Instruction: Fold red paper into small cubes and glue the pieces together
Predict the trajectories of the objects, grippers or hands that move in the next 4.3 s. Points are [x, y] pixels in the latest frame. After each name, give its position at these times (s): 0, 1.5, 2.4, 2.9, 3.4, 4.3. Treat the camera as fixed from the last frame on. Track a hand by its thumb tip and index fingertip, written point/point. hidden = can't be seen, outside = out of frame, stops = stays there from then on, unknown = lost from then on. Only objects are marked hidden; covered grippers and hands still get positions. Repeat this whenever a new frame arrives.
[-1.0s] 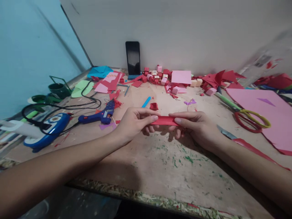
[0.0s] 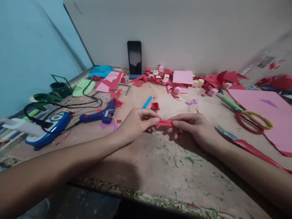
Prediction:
red paper strip: [165, 123] [165, 126] [166, 129] [166, 123] [166, 124] [166, 128]
left hand: [160, 121]/[161, 122] [163, 124]/[164, 130] [165, 127]/[158, 139] [163, 119]/[159, 133] [162, 121]/[161, 131] [164, 127]/[162, 136]
right hand: [169, 122]/[166, 126] [167, 122]/[168, 133] [166, 124]/[167, 134] [170, 119]/[169, 129] [169, 120]/[169, 130] [167, 127]/[166, 134]

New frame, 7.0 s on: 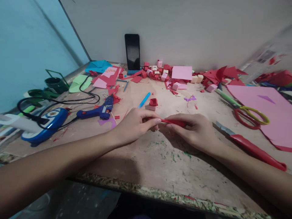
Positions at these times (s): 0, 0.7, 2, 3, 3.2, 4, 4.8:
red paper strip: [170, 122] [165, 119] [164, 127] [161, 126] [161, 129] [159, 126] [158, 125]
left hand: [160, 121]/[160, 129] [158, 119]/[162, 120] [164, 124]/[161, 132] [160, 127]/[158, 128] [159, 128]/[157, 130] [154, 126]/[153, 130] [154, 124]/[153, 127]
right hand: [167, 125]/[162, 125] [170, 118]/[167, 123] [165, 123]/[167, 130] [167, 125]/[166, 126] [165, 130]/[164, 135] [164, 130]/[164, 133] [160, 133]/[157, 133]

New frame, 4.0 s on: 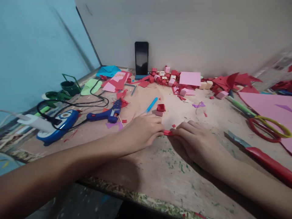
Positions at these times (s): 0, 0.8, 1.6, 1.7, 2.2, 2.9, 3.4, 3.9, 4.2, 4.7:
red paper strip: [167, 133] [166, 131] [164, 131] [163, 131] [167, 130] [170, 127] [173, 131] stops
left hand: [161, 133]/[160, 136] [162, 130]/[160, 133] [159, 128]/[159, 133] [157, 129]/[160, 133] [158, 137]/[163, 139] [161, 142]/[164, 138] [163, 141]/[165, 137] stops
right hand: [172, 137]/[171, 140] [168, 140]/[165, 139] [168, 137]/[165, 139] [169, 136]/[166, 140] [168, 136]/[166, 139] [174, 133]/[169, 136] [189, 131]/[178, 132] [181, 131]/[182, 135] [182, 130]/[181, 135] [178, 144]/[171, 140]

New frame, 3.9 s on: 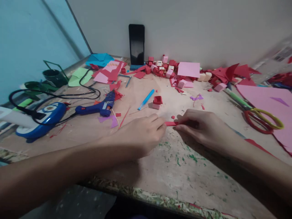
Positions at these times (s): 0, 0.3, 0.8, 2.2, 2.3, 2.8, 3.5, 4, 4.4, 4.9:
red paper strip: [170, 123] [170, 124] [168, 124] [169, 123] [169, 123] [168, 123] [175, 132] [171, 140] [170, 136] [168, 136]
left hand: [161, 134]/[161, 130] [161, 135]/[160, 132] [161, 134]/[160, 133] [159, 138]/[159, 134] [159, 137]/[159, 134] [157, 138]/[157, 136] [158, 138]/[165, 132] [169, 151]/[171, 137] [164, 141]/[162, 144] [162, 137]/[158, 139]
right hand: [178, 124]/[178, 128] [179, 123]/[178, 128] [175, 138]/[167, 134] [174, 143]/[176, 147] [177, 140]/[182, 149] [178, 137]/[166, 138] [187, 132]/[175, 135] [178, 137]/[172, 140] [175, 138]/[171, 140] [172, 138]/[169, 142]

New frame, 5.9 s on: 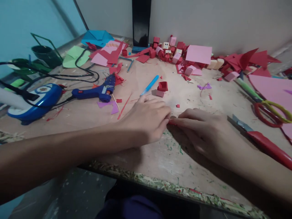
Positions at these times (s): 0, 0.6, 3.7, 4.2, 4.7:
red paper strip: [170, 122] [171, 123] [177, 123] [178, 123] [181, 124]
left hand: [167, 119]/[164, 123] [170, 125]/[166, 125] unknown
right hand: [177, 126]/[169, 129] [179, 128]/[173, 131] [182, 130]/[178, 135] [190, 136]/[189, 137] [207, 160]/[186, 138]

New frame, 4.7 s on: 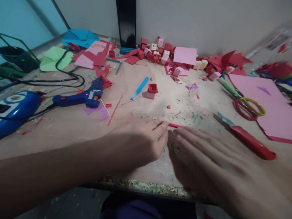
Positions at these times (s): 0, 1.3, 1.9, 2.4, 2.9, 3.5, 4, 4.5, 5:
right hand: [197, 159]/[177, 139] [185, 152]/[172, 134] [183, 150]/[173, 134] [181, 149]/[169, 134] [185, 149]/[170, 135] [190, 145]/[171, 135] [192, 146]/[171, 132] [192, 146]/[170, 133] [190, 141]/[172, 140]

